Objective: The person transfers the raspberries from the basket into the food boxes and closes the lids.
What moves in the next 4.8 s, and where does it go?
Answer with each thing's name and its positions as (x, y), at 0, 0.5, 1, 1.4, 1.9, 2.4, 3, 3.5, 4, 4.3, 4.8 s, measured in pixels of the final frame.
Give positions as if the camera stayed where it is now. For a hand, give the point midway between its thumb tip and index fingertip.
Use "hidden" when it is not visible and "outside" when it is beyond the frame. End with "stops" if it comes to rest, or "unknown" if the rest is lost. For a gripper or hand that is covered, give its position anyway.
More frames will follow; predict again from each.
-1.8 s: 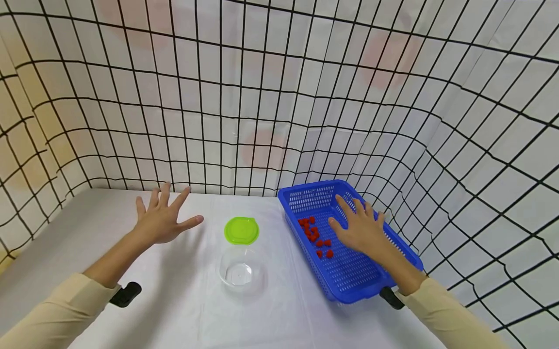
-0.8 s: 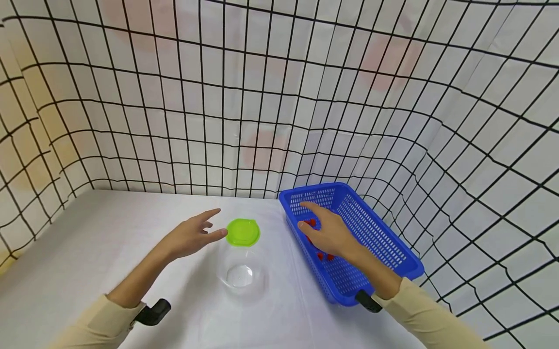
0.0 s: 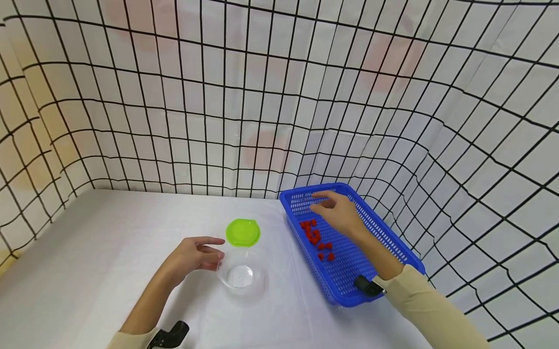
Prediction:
right hand: (315, 201) (327, 195) (336, 209) (341, 228) (338, 247) (338, 250) (335, 253) (337, 253) (335, 252) (332, 255) (334, 246)

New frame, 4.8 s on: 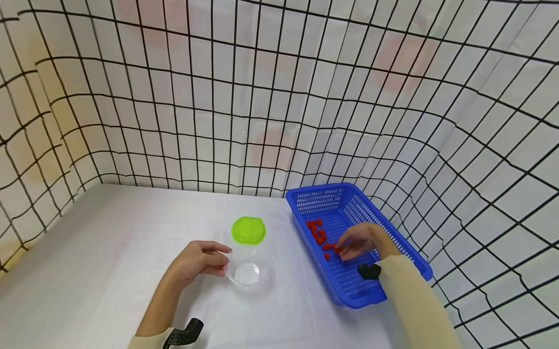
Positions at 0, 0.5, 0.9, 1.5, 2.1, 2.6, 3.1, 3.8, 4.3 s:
red raspberry: (336, 250) (327, 232) (301, 219) (260, 233) (246, 246) (243, 250) (241, 251) (254, 278) (254, 278)
right hand: (340, 247) (329, 226) (303, 216) (262, 230) (248, 243) (245, 247) (244, 247) (245, 249) (257, 236)

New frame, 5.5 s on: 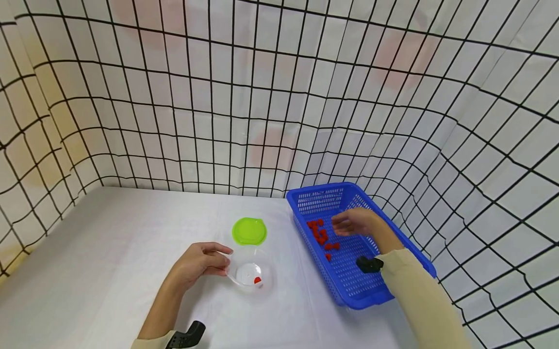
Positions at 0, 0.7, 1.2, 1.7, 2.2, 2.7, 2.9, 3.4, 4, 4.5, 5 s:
red raspberry: (335, 246) (335, 246) (336, 247) (336, 242) (328, 224) (303, 219) (291, 224) (265, 238) (247, 254) stops
right hand: (336, 220) (343, 240) (340, 242) (340, 239) (332, 221) (307, 217) (295, 222) (270, 235) (253, 249) stops

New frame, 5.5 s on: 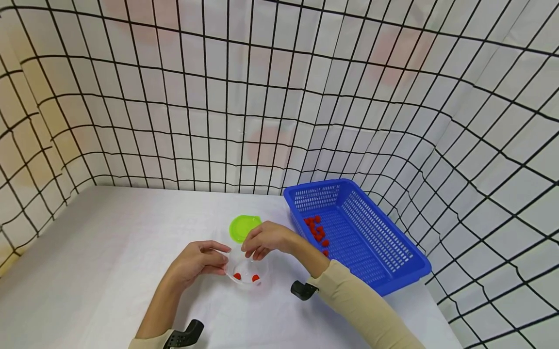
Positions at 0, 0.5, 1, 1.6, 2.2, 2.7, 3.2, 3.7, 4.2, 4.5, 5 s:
red raspberry: (326, 253) (326, 253) (326, 253) (326, 253) (326, 253) (326, 253) (326, 253) (326, 255) (328, 254) (330, 250) (326, 233)
right hand: (247, 249) (247, 247) (269, 223) (312, 219) (327, 242) (330, 248) (328, 251) (329, 251) (331, 249) (333, 245) (328, 231)

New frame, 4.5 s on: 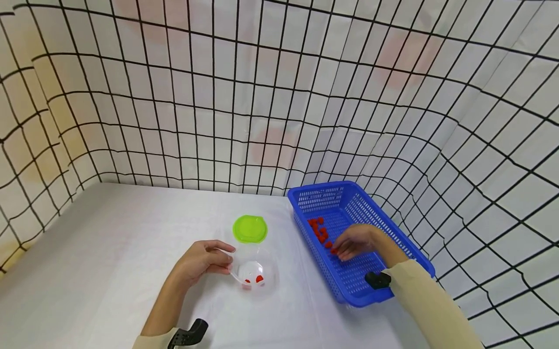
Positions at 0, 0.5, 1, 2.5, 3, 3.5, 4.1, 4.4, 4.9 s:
red raspberry: (335, 252) (330, 235) (315, 224) (258, 258) (258, 265) (258, 266) (240, 270) stops
right hand: (337, 247) (333, 233) (317, 220) (261, 253) (261, 260) (260, 260) (261, 260) (261, 259) (268, 245)

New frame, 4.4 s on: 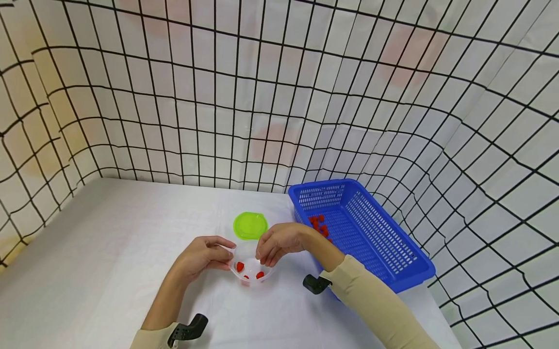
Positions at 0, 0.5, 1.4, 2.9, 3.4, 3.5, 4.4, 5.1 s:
red raspberry: (329, 243) (329, 243) (329, 243) (329, 243) (329, 243) (329, 243) (330, 233) (310, 221)
right hand: (261, 257) (268, 242) (317, 205) (336, 239) (332, 239) (332, 239) (334, 229) (312, 220)

